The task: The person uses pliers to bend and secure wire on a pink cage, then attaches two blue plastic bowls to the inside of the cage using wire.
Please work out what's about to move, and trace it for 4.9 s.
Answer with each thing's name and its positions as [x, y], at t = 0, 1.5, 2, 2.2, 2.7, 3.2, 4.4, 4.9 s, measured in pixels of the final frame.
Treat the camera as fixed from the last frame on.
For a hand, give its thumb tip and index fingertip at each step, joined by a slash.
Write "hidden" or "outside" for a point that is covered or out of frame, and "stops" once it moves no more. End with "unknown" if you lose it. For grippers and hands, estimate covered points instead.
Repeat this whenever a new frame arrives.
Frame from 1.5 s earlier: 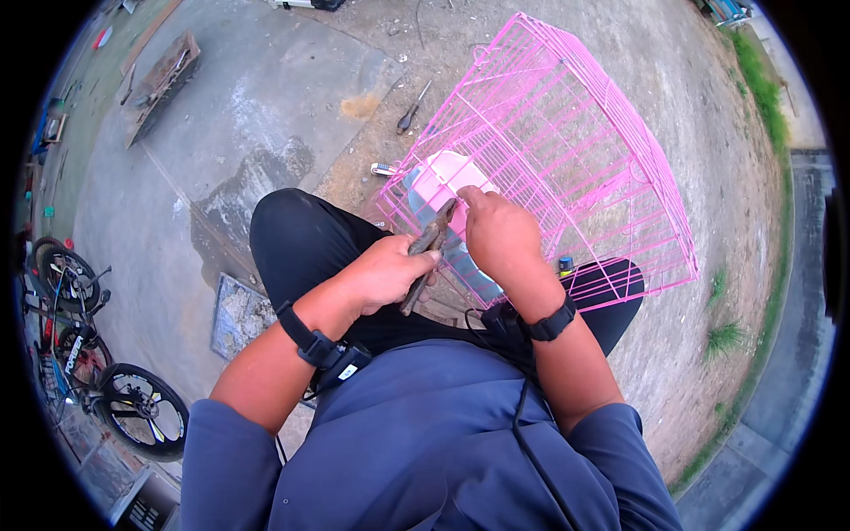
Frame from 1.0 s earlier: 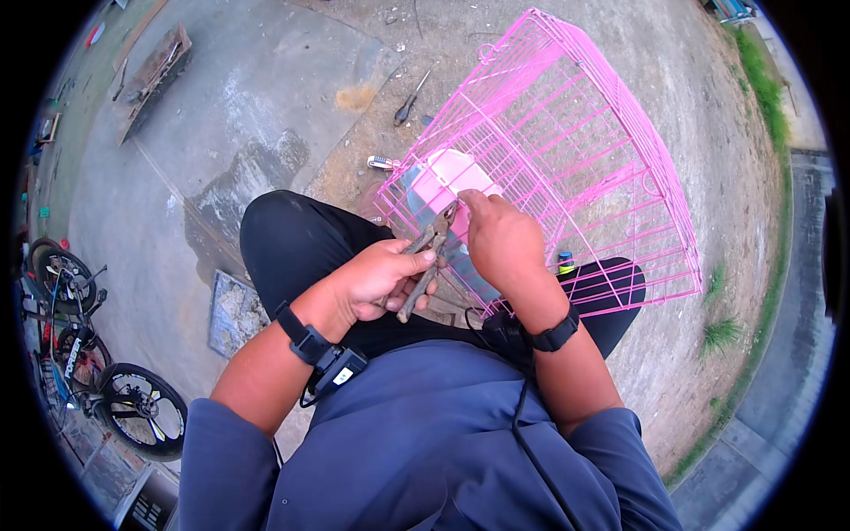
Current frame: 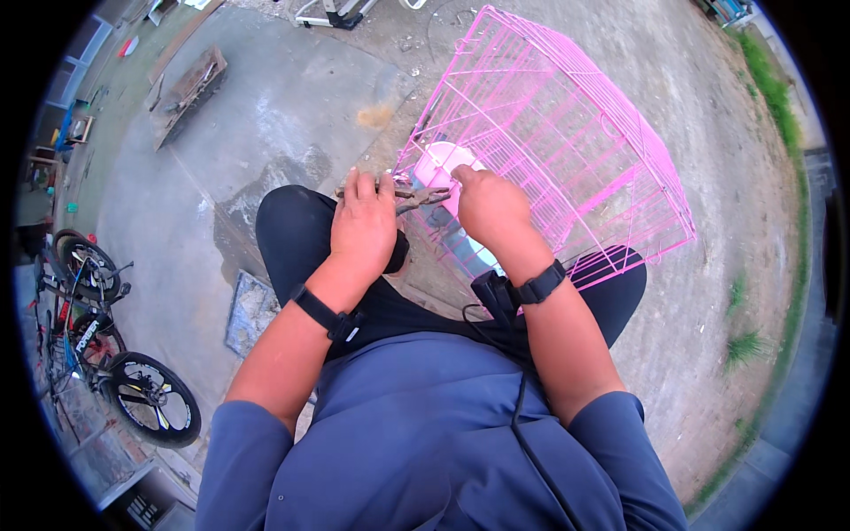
rusty metal pliers: [409, 199] [414, 195] [428, 216] [427, 219] [425, 221] [423, 211] [417, 216] [419, 206]
left hand: [379, 209]/[380, 174] [390, 218]/[384, 194] [424, 238]/[424, 236] [422, 240]/[425, 240] [430, 244]/[421, 230] [408, 242]/[399, 206] [406, 245]/[404, 234] [394, 235]/[392, 212]

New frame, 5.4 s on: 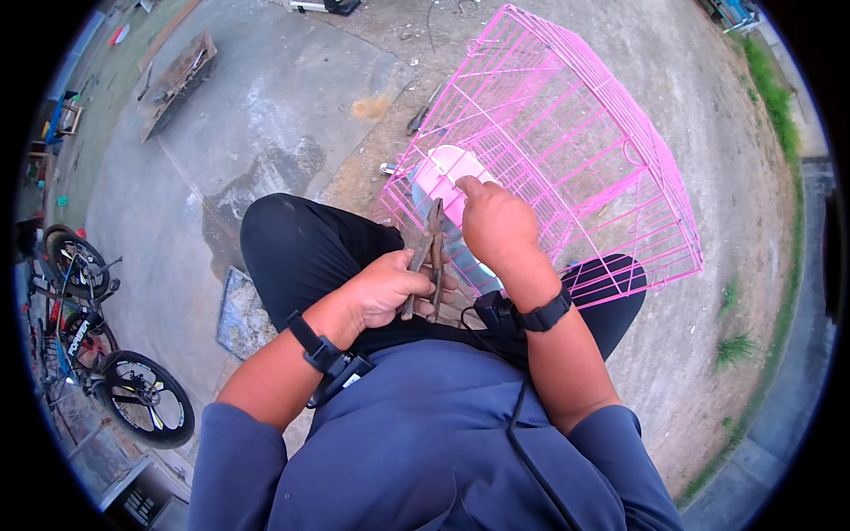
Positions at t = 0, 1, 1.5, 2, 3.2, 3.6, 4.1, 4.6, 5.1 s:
pink wire cage: [550, 159] [551, 163] [555, 164] [555, 169] [526, 178] stops
rusty metal pliers: [429, 251] [416, 200] [393, 165] [403, 214] [445, 234] stops
left hand: [429, 285]/[448, 263] [394, 243]/[421, 206] [347, 164]/[391, 135] [400, 255]/[415, 232] [447, 281]/[478, 242] [447, 277]/[475, 240] [457, 259]/[476, 240] [459, 242]/[475, 240] [460, 242]/[476, 243]
right hand: [476, 209]/[468, 190] [472, 214]/[471, 183] [473, 210]/[468, 184] [482, 217]/[473, 196] [479, 247]/[477, 230] [476, 248]/[476, 229] [474, 251]/[473, 234] [474, 250]/[474, 238] [472, 250]/[474, 243]

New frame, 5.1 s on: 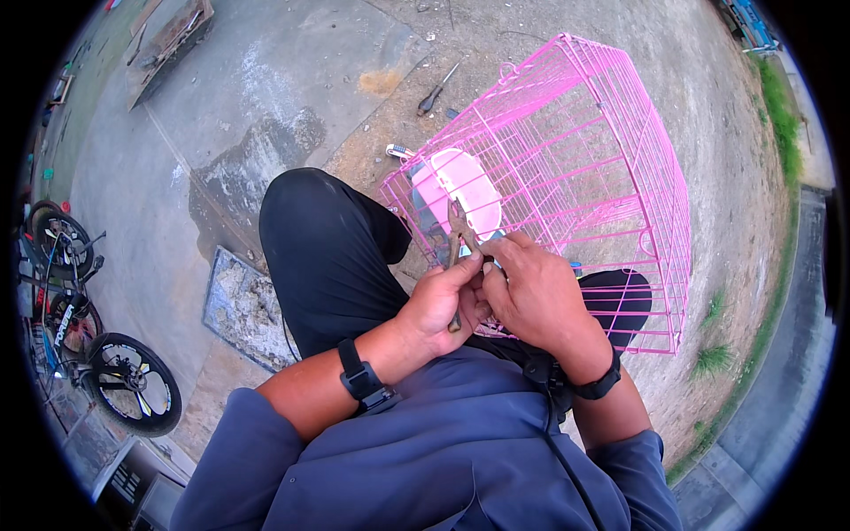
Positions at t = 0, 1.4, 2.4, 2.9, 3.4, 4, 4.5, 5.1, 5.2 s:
pink wire cage: [558, 192] [564, 204] [587, 201] [611, 151] [608, 124] [611, 156] [602, 166] [566, 174] [564, 175]
rusty metal pliers: [461, 239] [437, 230] [450, 210] [499, 121] [507, 115] [463, 240] [465, 248] [455, 255] [455, 255]
left hand: [475, 252]/[491, 254] [451, 237]/[459, 225] [460, 208]/[471, 202] [505, 129]/[511, 123] [512, 128]/[515, 122] [463, 256]/[454, 258] [453, 264]/[444, 248] [479, 216]/[474, 214] [480, 214]/[475, 211]
right hand: [491, 268]/[493, 258] [603, 294]/[604, 268] [685, 274]/[689, 250] [705, 241]/[713, 214] [667, 195]/[674, 174] [625, 256]/[630, 240] [614, 292]/[620, 279] [527, 233]/[529, 231] [525, 231]/[528, 227]

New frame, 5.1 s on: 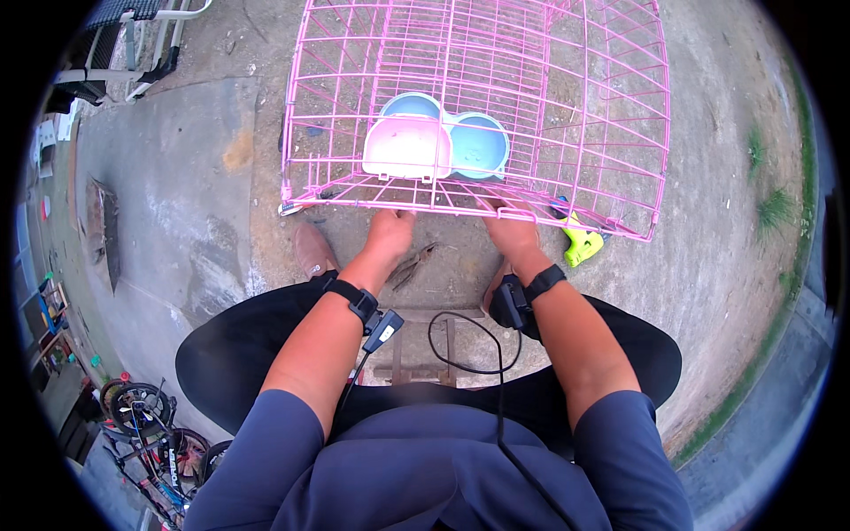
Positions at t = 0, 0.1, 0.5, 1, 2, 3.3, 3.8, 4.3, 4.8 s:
pink wire cage: [475, 113] [475, 114] [479, 115] [504, 52] [442, 60] [402, 23] [470, 49] [469, 63] [459, 40]
left hand: [414, 211]/[412, 207] [415, 207]/[414, 202] [422, 198]/[420, 191] [359, 185]/[358, 189] [247, 157]/[263, 150] [319, 63]/[320, 53] [463, 92]/[453, 77] [476, 96]/[468, 82] [456, 86]/[451, 74]
right hand: [477, 203]/[483, 193] [473, 201]/[481, 188] [470, 188]/[466, 185] [516, 163]/[498, 166] [635, 252]/[663, 220] [614, 349]/[667, 308] [624, 438]/[661, 411] [620, 431]/[657, 405] [615, 439]/[657, 411]

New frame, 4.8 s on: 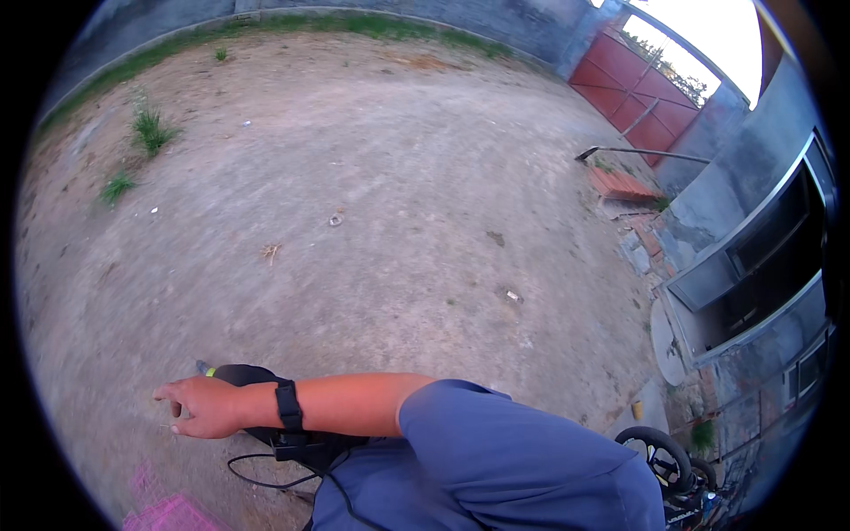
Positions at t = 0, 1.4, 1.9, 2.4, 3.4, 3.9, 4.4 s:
pink wire cage: [166, 515] outside outside stops
left hand: [176, 523]/[177, 520] outside outside outside outside outside outside
right hand: [181, 428]/[159, 393] outside outside outside outside outside outside

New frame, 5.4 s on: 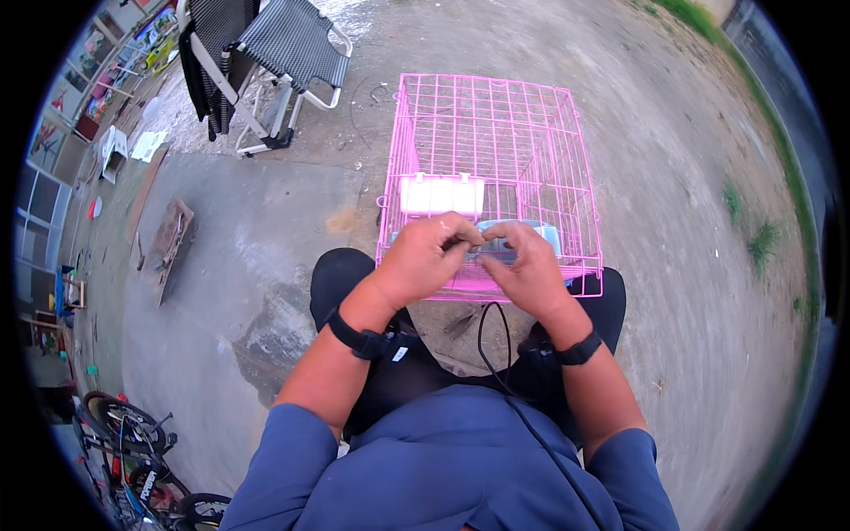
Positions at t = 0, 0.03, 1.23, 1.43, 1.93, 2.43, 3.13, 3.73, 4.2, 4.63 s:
thin metal wire: [475, 246] [473, 247] [465, 221] [461, 220] [474, 222] [470, 232] [474, 225] [457, 223] [463, 225] [471, 218]
left hand: [464, 246]/[472, 242] [462, 244]/[470, 239] [463, 246]/[467, 241] [463, 246]/[469, 236] [469, 229]/[470, 224] [465, 227]/[466, 224] [460, 248]/[466, 242] [455, 233]/[456, 221] [453, 218]/[451, 218] [441, 218]/[442, 217]
right hand: [484, 256]/[489, 234] [480, 256]/[486, 235] [471, 211]/[475, 209] [463, 212]/[463, 211] [475, 224]/[480, 219] [472, 238]/[477, 230] [481, 205]/[487, 208] [468, 215]/[470, 214] [481, 244]/[478, 233] [498, 216]/[499, 216]

